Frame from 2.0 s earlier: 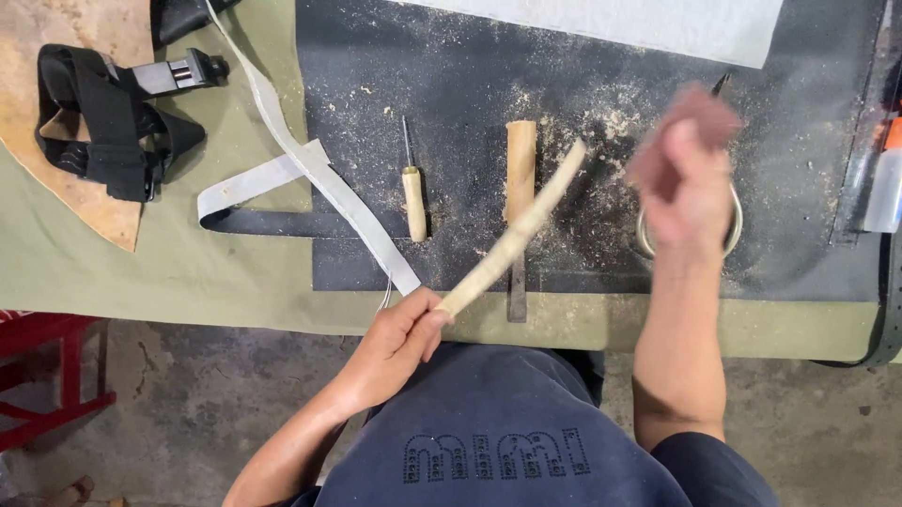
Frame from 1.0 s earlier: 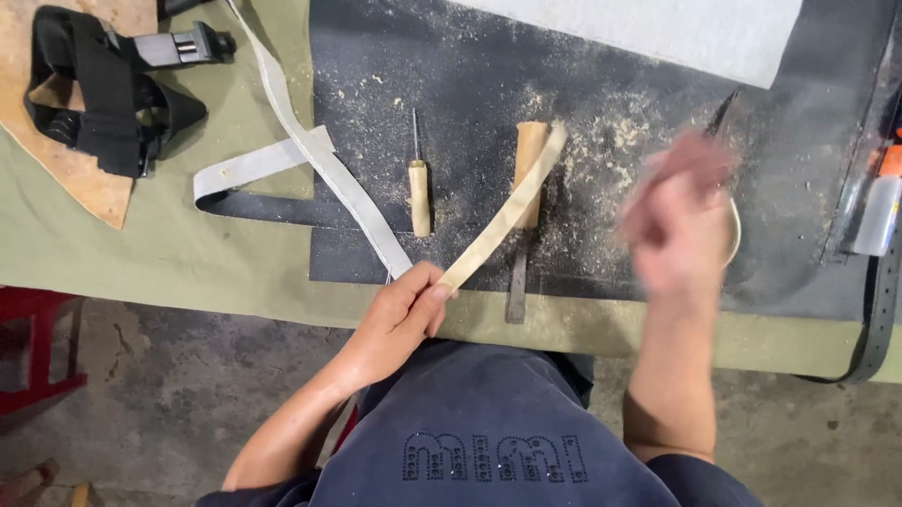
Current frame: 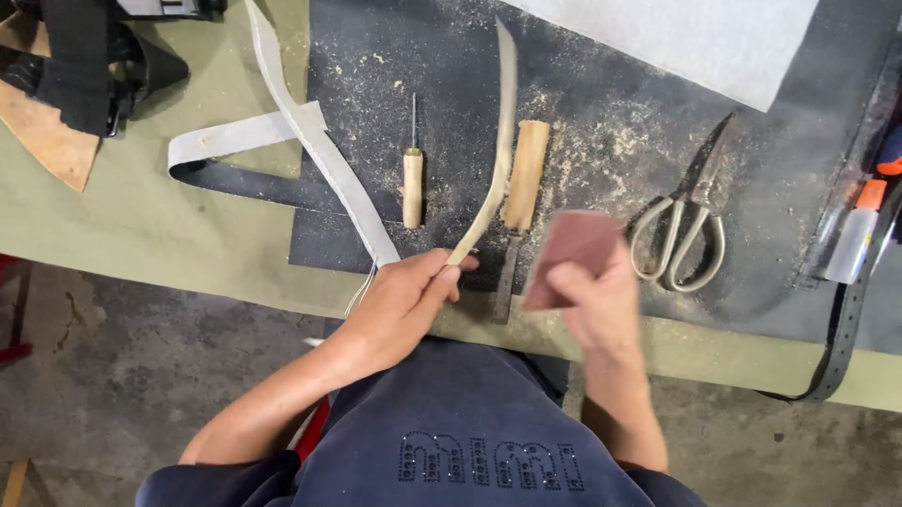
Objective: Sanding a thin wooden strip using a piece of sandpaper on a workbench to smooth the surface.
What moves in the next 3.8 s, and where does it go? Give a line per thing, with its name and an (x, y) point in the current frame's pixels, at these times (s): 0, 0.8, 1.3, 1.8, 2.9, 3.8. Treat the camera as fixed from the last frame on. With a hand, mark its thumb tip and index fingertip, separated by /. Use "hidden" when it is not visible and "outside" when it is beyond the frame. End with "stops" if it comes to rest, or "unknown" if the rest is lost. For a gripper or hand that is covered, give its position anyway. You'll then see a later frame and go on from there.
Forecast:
thin pale wooden strip: (499, 180) (513, 255) (480, 230) (560, 223) (587, 219) (583, 214)
reddish-brown sandpaper: (571, 259) (561, 236) (735, 191) (514, 267) (539, 260) (524, 278)
left hand: (456, 263)/(460, 290) (464, 290)/(465, 306) (407, 299)/(416, 315) (462, 288)/(465, 297) (471, 295)/(474, 302) (479, 288)/(481, 298)
right hand: (530, 266)/(567, 220) (548, 225)/(558, 203) (733, 176)/(725, 196) (489, 263)/(499, 237) (519, 255)/(526, 234) (502, 278)/(513, 255)

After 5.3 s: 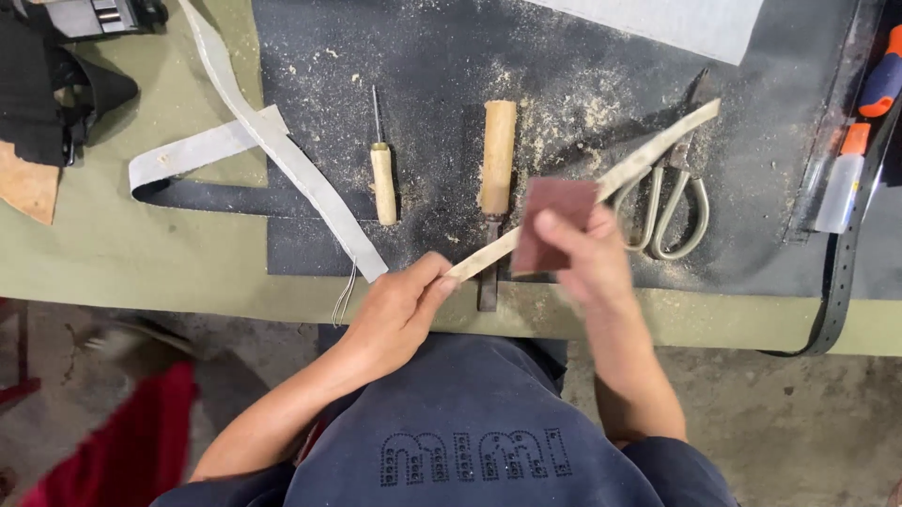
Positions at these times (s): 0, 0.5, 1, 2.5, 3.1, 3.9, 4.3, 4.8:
thin pale wooden strip: (513, 239) (543, 224) (490, 177) (550, 235) (541, 171) (515, 170) (585, 185) (514, 186)
reddish-brown sandpaper: (555, 225) (681, 162) (629, 211) (754, 128) (505, 283) (581, 239) (503, 270) (684, 151)
left hand: (451, 282)/(451, 298) (394, 307)/(395, 325) (386, 288)/(398, 305) (409, 320)/(401, 342) (427, 277)/(434, 290) (422, 273)/(443, 257) (465, 278)/(470, 254) (415, 299)/(429, 305)
right hand: (529, 215)/(539, 190) (669, 145)/(681, 143) (605, 202)/(630, 196) (752, 106)/(758, 113) (490, 295)/(493, 250) (592, 244)/(578, 196) (480, 280)/(489, 243) (681, 132)/(670, 131)

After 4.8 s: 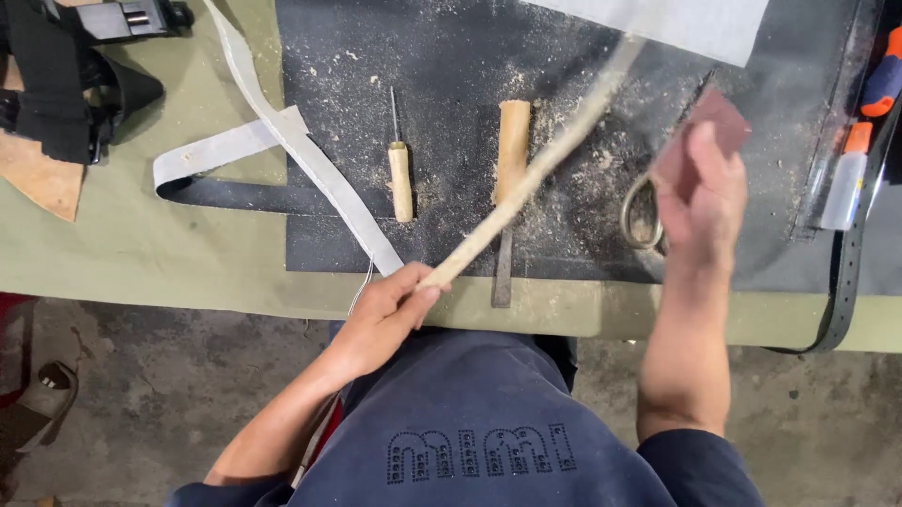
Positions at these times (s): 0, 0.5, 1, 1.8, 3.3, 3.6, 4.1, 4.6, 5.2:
thin pale wooden strip: (531, 179) (591, 154) (581, 155) (560, 152) (542, 223) (548, 230) (587, 183) (512, 199) (487, 216)
reddish-brown sandpaper: (699, 144) (563, 205) (513, 266) (561, 225) (650, 160) (669, 165) (547, 236) (666, 172) (708, 158)
left hand: (434, 290)/(447, 296) (449, 280)/(461, 297) (458, 274)/(471, 291) (444, 268)/(454, 282) (417, 313)/(423, 305) (465, 287)/(473, 297) (489, 270)/(493, 284) (456, 266)/(467, 283) (443, 280)/(430, 289)
right hand: (696, 125)/(684, 124) (537, 188)/(548, 173) (483, 272)/(485, 242) (532, 244)/(541, 217) (642, 143)/(645, 130) (669, 151)/(678, 134) (516, 232)/(525, 214) (644, 175)/(650, 152) (697, 152)/(696, 127)

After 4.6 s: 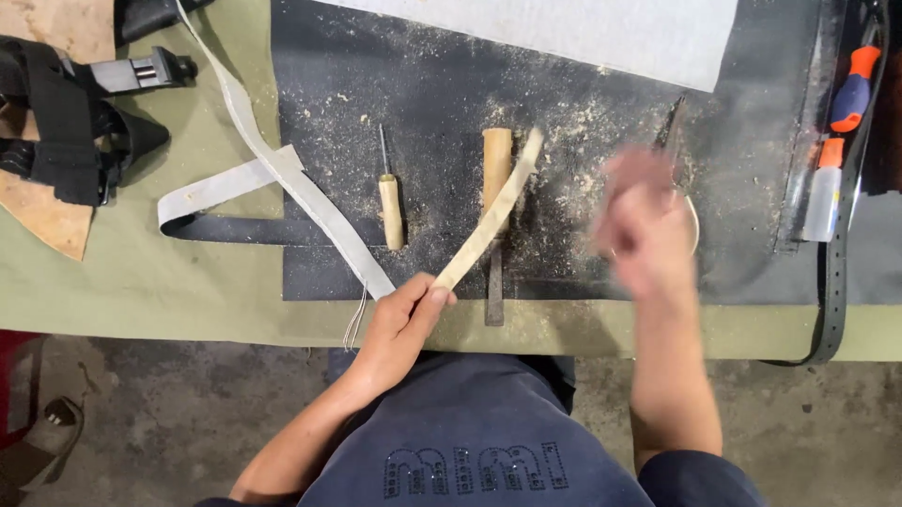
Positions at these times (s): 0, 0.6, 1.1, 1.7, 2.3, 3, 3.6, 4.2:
thin pale wooden strip: (490, 225) (467, 242) (509, 195) (516, 247) (531, 211) (473, 220) (501, 253) (482, 265)
reddish-brown sandpaper: (633, 194) (671, 179) (487, 261) (593, 203) (493, 277) (561, 243) (636, 169) (524, 254)
left hand: (439, 292)/(452, 307) (427, 306)/(416, 315) (434, 278)/(447, 296) (439, 305)/(447, 335) (454, 283)/(459, 303) (424, 284)/(439, 307) (425, 315)/(433, 339) (435, 296)/(440, 322)
right hand: (612, 198)/(617, 176) (661, 174)/(658, 151) (455, 275)/(467, 243) (567, 193)/(580, 168) (472, 274)/(477, 248) (526, 242)/(559, 206) (625, 154)/(607, 165) (506, 254)/(509, 232)

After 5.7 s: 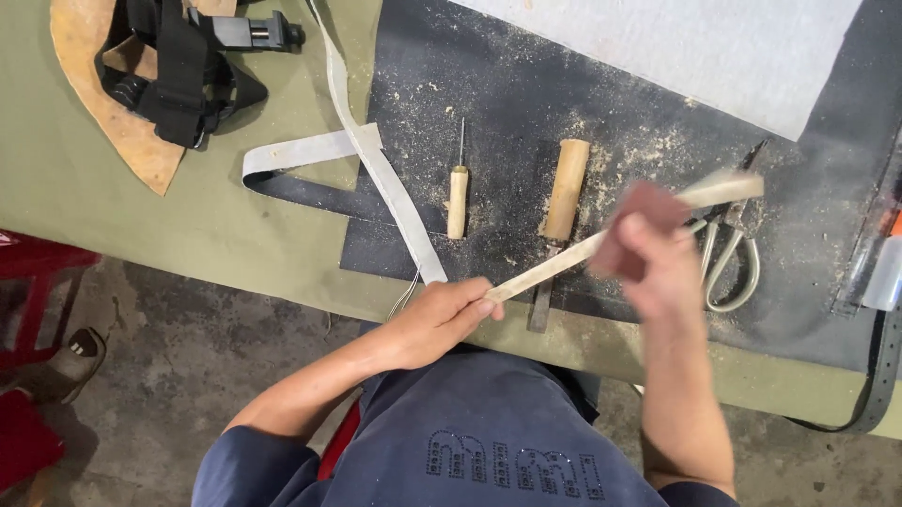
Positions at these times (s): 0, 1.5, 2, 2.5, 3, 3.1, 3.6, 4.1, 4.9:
thin pale wooden strip: (578, 253) (606, 219) (579, 257) (603, 229) (558, 224) (571, 215) (623, 225) (586, 249) (579, 247)
reddish-brown sandpaper: (638, 230) (571, 287) (733, 201) (560, 293) (774, 220) (667, 253) (565, 276) (617, 246) (613, 240)
left hand: (489, 302)/(495, 323) (507, 283)/(507, 307) (480, 307)/(486, 327) (504, 285)/(505, 312) (478, 280)/(489, 306) (492, 274)/(501, 300) (512, 283)/(507, 311) (511, 285)/(511, 310) (500, 290)/(499, 314)
right hand: (620, 216)/(627, 196) (544, 293)/(549, 253) (724, 184)/(720, 188) (538, 304)/(543, 262) (720, 205)/(723, 195) (646, 242)/(652, 227) (539, 271)/(550, 255) (604, 237)/(610, 222) (604, 224)/(609, 207)

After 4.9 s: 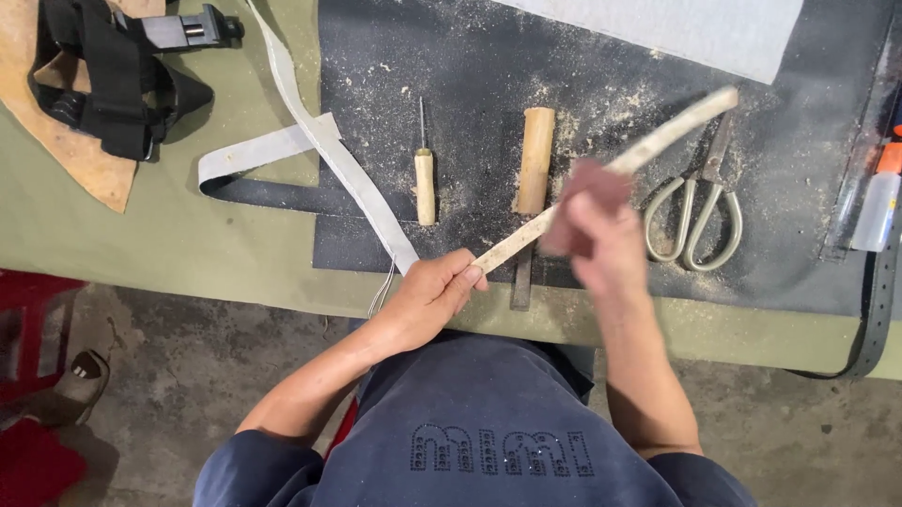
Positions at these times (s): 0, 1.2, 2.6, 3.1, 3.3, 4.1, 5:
thin pale wooden strip: (550, 218) (566, 205) (561, 215) (547, 153) (557, 144) (566, 128) (549, 144)
reddish-brown sandpaper: (585, 207) (623, 203) (668, 198) (570, 198) (557, 192) (553, 178) (621, 119)
left hand: (474, 271)/(476, 296) (486, 262)/(492, 280) (508, 252)/(510, 273) (509, 185)/(510, 213) (510, 185)/(510, 211) (508, 184)/(510, 209) (509, 186)/(503, 212)
right hand: (573, 191)/(578, 173) (620, 191)/(628, 174) (650, 182)/(678, 162) (562, 186)/(571, 169) (546, 174)/(555, 171) (549, 153)/(560, 158) (635, 105)/(643, 92)

